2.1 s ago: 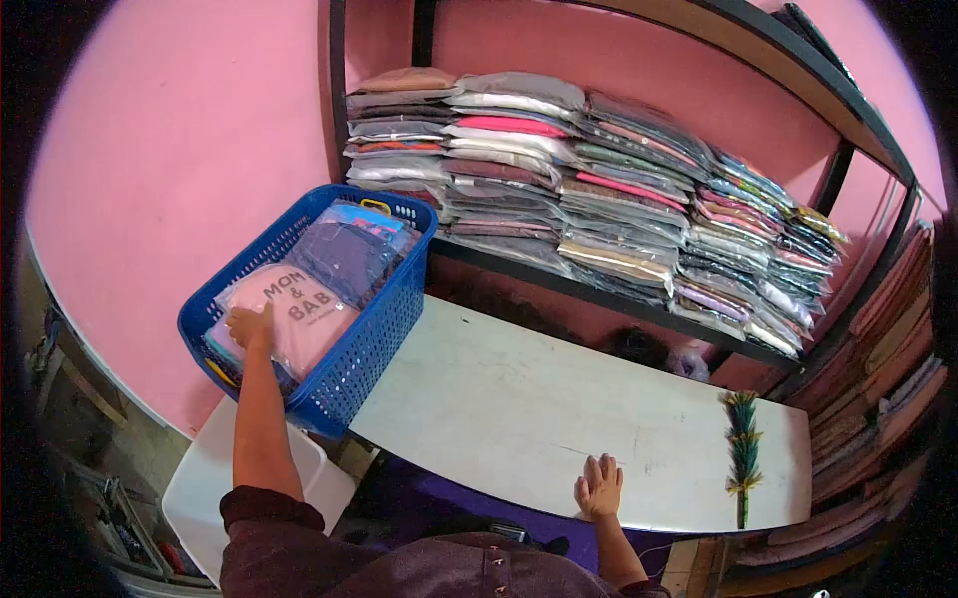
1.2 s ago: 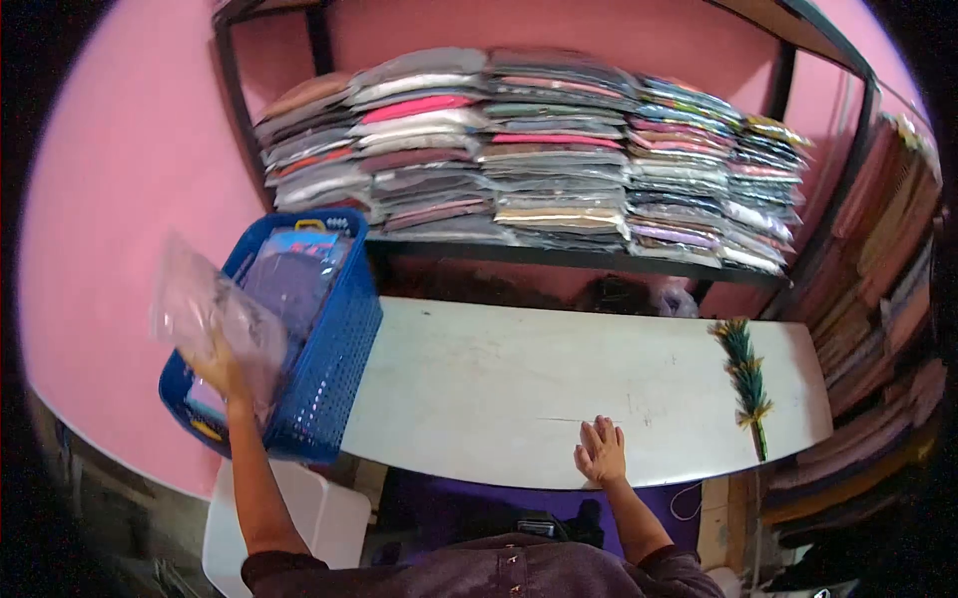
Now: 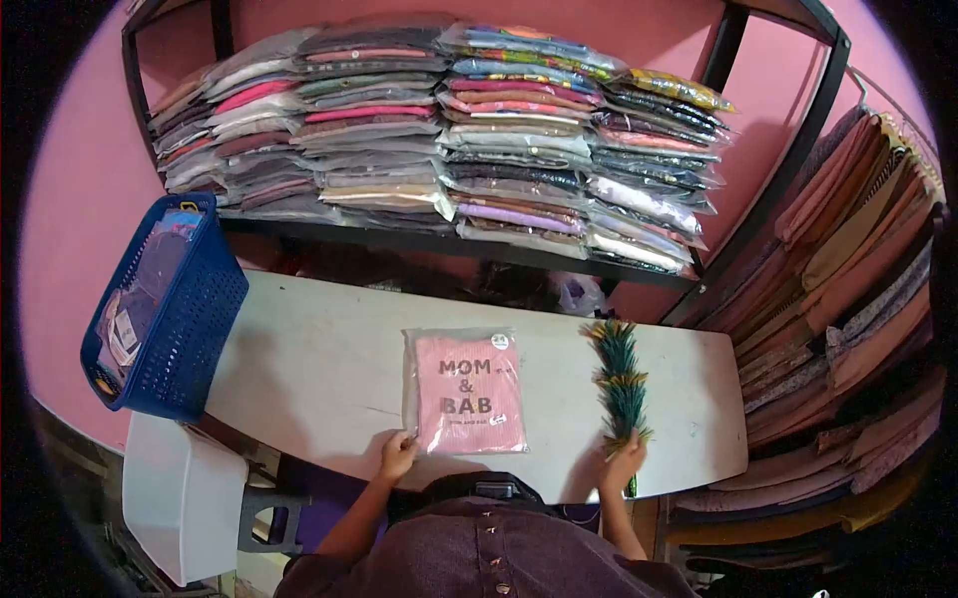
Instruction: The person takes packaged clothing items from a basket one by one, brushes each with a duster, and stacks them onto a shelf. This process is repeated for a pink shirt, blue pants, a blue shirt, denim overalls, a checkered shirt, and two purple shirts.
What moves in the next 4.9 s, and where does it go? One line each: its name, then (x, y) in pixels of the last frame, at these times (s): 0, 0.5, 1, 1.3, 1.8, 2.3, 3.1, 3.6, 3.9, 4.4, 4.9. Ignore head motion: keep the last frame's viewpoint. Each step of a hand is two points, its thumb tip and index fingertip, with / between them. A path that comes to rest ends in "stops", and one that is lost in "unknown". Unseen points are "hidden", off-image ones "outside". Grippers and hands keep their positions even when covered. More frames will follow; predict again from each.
packaged pink MOM & BAB shirt: (467, 392) (464, 382) (463, 381) (465, 393) (462, 351) (479, 403) (488, 399) (504, 375) (497, 404) (501, 394) (499, 395)
green feather duster: (621, 396) (462, 438) (457, 439) (580, 386) (598, 386) (522, 389) (623, 403) (620, 400) (556, 393) (493, 410) (483, 428)
left hand: (423, 439)/(416, 437) (417, 454)/(409, 466) (413, 457)/(410, 463) (414, 432)/(405, 424) (472, 368)/(466, 336) (443, 453)/(433, 429) (448, 424)/(433, 401) (541, 414)/(548, 378) (460, 450)/(457, 425) (437, 447)/(437, 428) (429, 449)/(426, 439)
right hand: (614, 440)/(638, 431) (520, 454)/(524, 448) (522, 445)/(527, 442) (594, 422)/(586, 436) (608, 424)/(593, 441) (564, 445)/(571, 448) (625, 437)/(613, 455) (625, 438)/(611, 454) (586, 451)/(587, 460) (550, 452)/(557, 454) (544, 472)/(552, 477)

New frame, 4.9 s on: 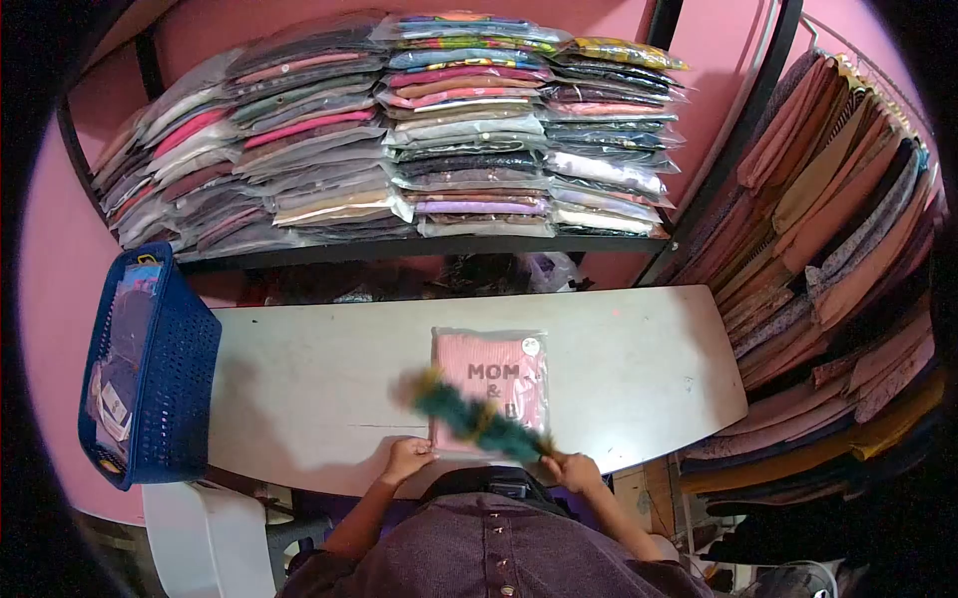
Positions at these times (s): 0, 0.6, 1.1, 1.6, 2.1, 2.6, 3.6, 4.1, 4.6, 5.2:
packaged pink MOM & BAB shirt: (491, 386) (489, 392) (489, 394) (493, 391) (570, 308) (664, 8) (626, 39) stops
green feather duster: (482, 422) (454, 429) (599, 367) stops
left hand: (435, 453)/(430, 444) (437, 459)/(430, 449) (436, 446)/(433, 444) (470, 434)/(466, 418) (535, 377)/(525, 343) (630, 5)/outside (575, 30)/outside (424, 404)/(398, 381) (436, 477)/(392, 438) (435, 481)/(392, 438)
right hand: (552, 454)/(561, 458) (516, 464)/(524, 460) (608, 420)/(617, 423) (529, 425)/(540, 408) (631, 357)/(630, 310) (720, 44)/(730, 9) (678, 53)/(676, 51) (619, 342)/(622, 324) (543, 436)/(542, 407) (538, 440)/(539, 411)

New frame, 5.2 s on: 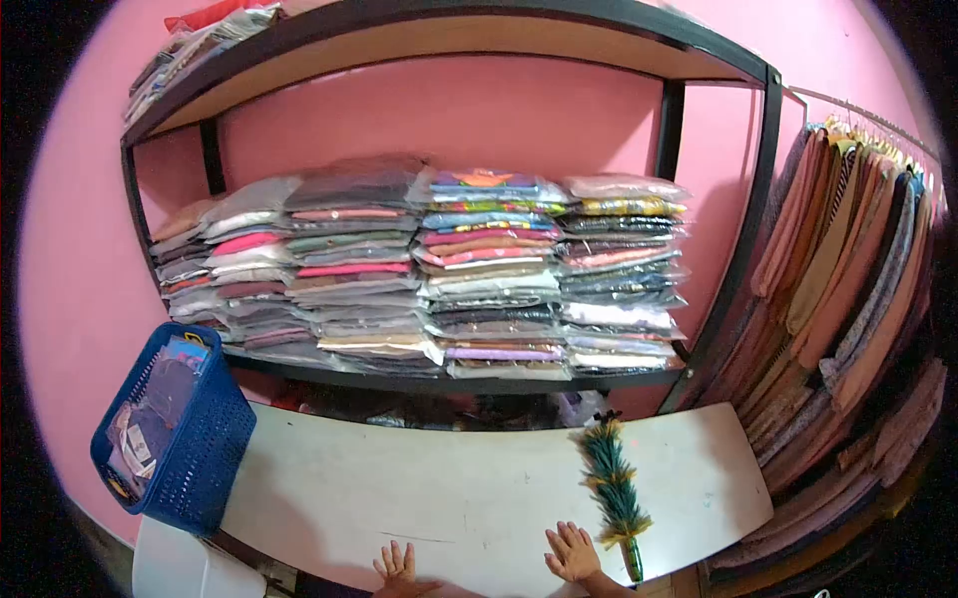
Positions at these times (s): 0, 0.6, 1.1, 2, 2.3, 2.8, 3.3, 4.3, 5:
green feather duster: (614, 492) (614, 492) (614, 492) (614, 492) (614, 492) (614, 492) (614, 492) (495, 520) (611, 486)
packaged dark blue pants: (169, 386) (169, 386) (169, 386) (170, 395) (165, 397) (185, 435) (423, 524) (481, 520) (483, 518)
left hand: (444, 586)/(408, 546) (427, 590)/(410, 550) (280, 539)/(282, 523) (167, 403)/(171, 400) (159, 393)/(150, 383) (165, 449)/(160, 412) (395, 535)/(400, 510) (438, 570)/(440, 575) (449, 539)/(435, 524)
right hand: (547, 558)/(550, 533) (535, 556)/(546, 532) (405, 557)/(420, 535) (379, 559)/(391, 540) (379, 559)/(392, 539) (382, 550)/(400, 531) (451, 526)/(454, 515) (558, 540)/(564, 532) (613, 526)/(603, 537)

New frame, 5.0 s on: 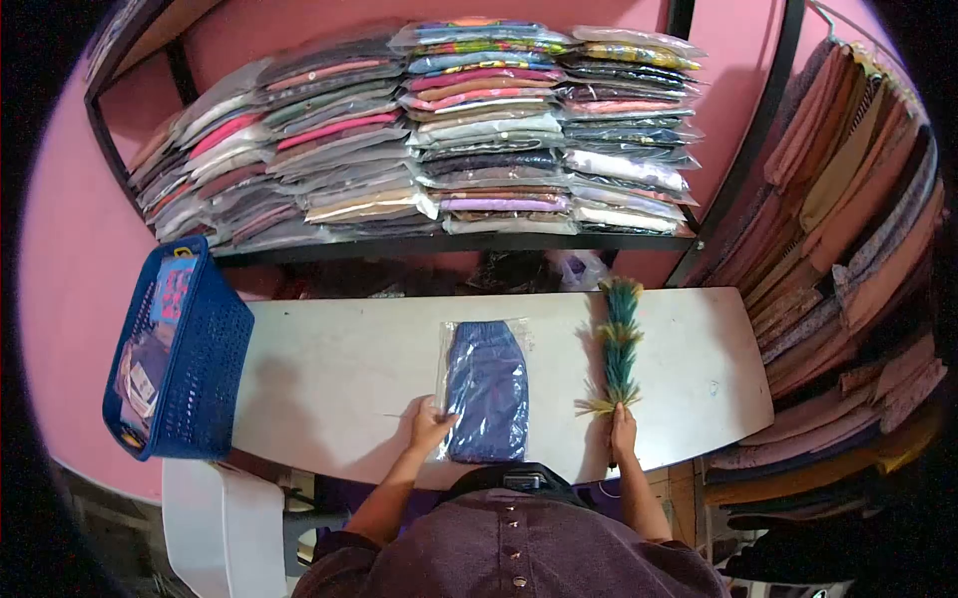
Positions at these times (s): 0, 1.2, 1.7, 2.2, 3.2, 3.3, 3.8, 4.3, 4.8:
green feather duster: (618, 359) (472, 383) (490, 389) (505, 358) (607, 384) (607, 382) (511, 389) (439, 401) (563, 378)
packaged dark blue pants: (486, 392) (472, 379) (470, 380) (471, 381) (456, 369) (448, 355) (473, 381) stops
left hand: (453, 417)/(438, 401) (434, 440)/(428, 430) (434, 441)/(429, 433) (433, 440)/(427, 431) (435, 362)/(435, 338) (445, 359)/(442, 325) (437, 427)/(425, 407) (437, 435)/(423, 414) (441, 421)/(429, 412)
right hand: (621, 403)/(610, 416) (539, 420)/(552, 417) (551, 431)/(563, 430) (543, 403)/(556, 407) (626, 430)/(614, 445) (626, 429)/(614, 443) (572, 451)/(581, 453) (535, 442)/(546, 437) (600, 426)/(619, 416)

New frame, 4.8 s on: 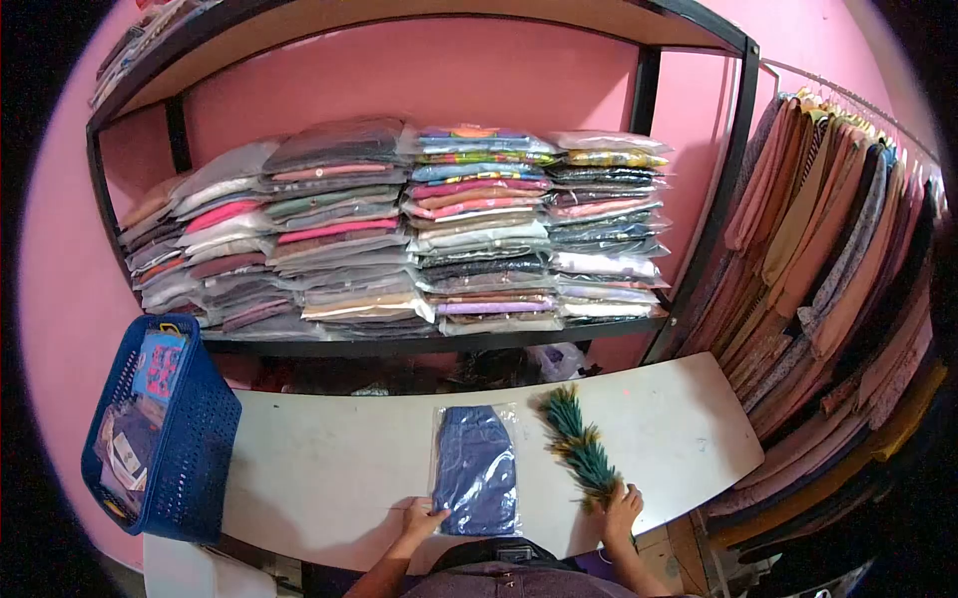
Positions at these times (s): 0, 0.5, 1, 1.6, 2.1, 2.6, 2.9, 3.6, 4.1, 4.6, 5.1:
packaged dark blue pants: (477, 469) (488, 468) (510, 466) (506, 314) (496, 67) (468, 128) (466, 127) (476, 130) stops
left hand: (446, 510)/(432, 503) (469, 500)/(474, 500) (502, 497)/(482, 462) (491, 402)/(467, 342) (463, 64)/(432, 37) (422, 128)/(396, 102) (415, 122)/(391, 106) (418, 554)/(386, 522) (418, 554)/(386, 522) (420, 553)/(383, 521) (377, 571)/(375, 543)
right hand: (603, 497)/(620, 484) (530, 507)/(534, 502) (546, 499)/(548, 487) (560, 415)/(590, 381) (533, 89)/(548, 78) (510, 117)/(515, 118) (510, 127)/(516, 125) (557, 521)/(561, 501) (558, 524)/(562, 502) (559, 525)/(562, 505) (446, 532)/(459, 509)

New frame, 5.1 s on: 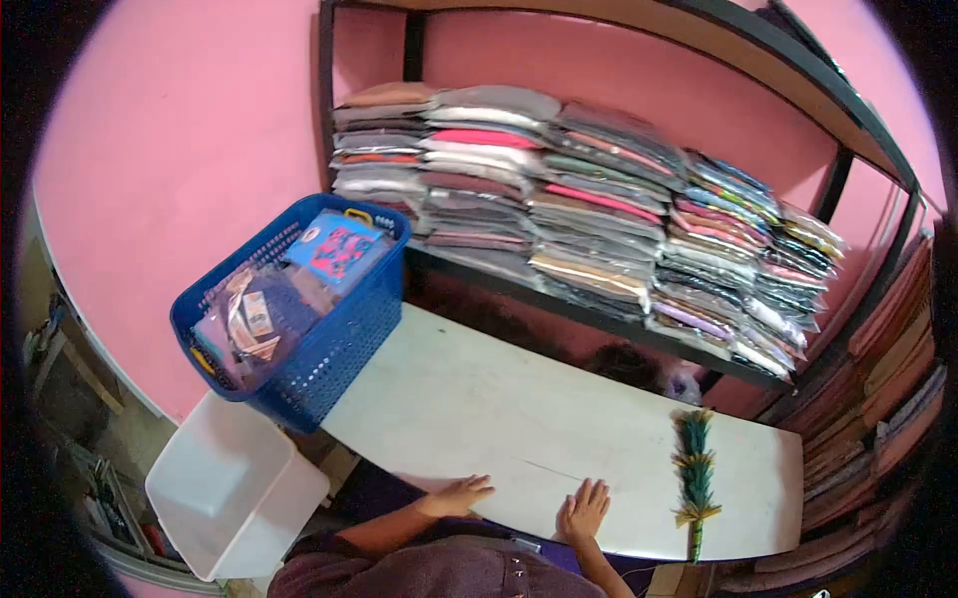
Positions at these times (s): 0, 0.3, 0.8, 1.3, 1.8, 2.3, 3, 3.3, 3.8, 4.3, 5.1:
green feather duster: (695, 478) (695, 478) (695, 478) (695, 478) (695, 478) (695, 478) (688, 459) (610, 479) (657, 441) (690, 455) (690, 455)
packaged bright blue shirt with pink print: (337, 248) (337, 248) (333, 245) (333, 209) (404, 235) (590, 446) (599, 462) (598, 463) (594, 468) (592, 476) (619, 448)
left hand: (480, 517)/(494, 489) (394, 338)/(396, 324) (348, 285)/(337, 267) (316, 222)/(311, 216) (336, 231)/(340, 222) (552, 471)/(566, 469) (555, 495)/(549, 486) (548, 495)/(546, 492) (545, 504)/(543, 504) (572, 430)/(563, 431) (564, 488)/(574, 488)
right hand: (570, 499)/(591, 482) (552, 494)/(573, 477) (545, 492)/(568, 477) (551, 493)/(572, 477) (548, 484)/(568, 473) (616, 455)/(622, 434) (691, 509)/(695, 503) (662, 500)/(662, 498) (676, 483)/(676, 487) (632, 456)/(649, 444) (657, 502)/(666, 484)

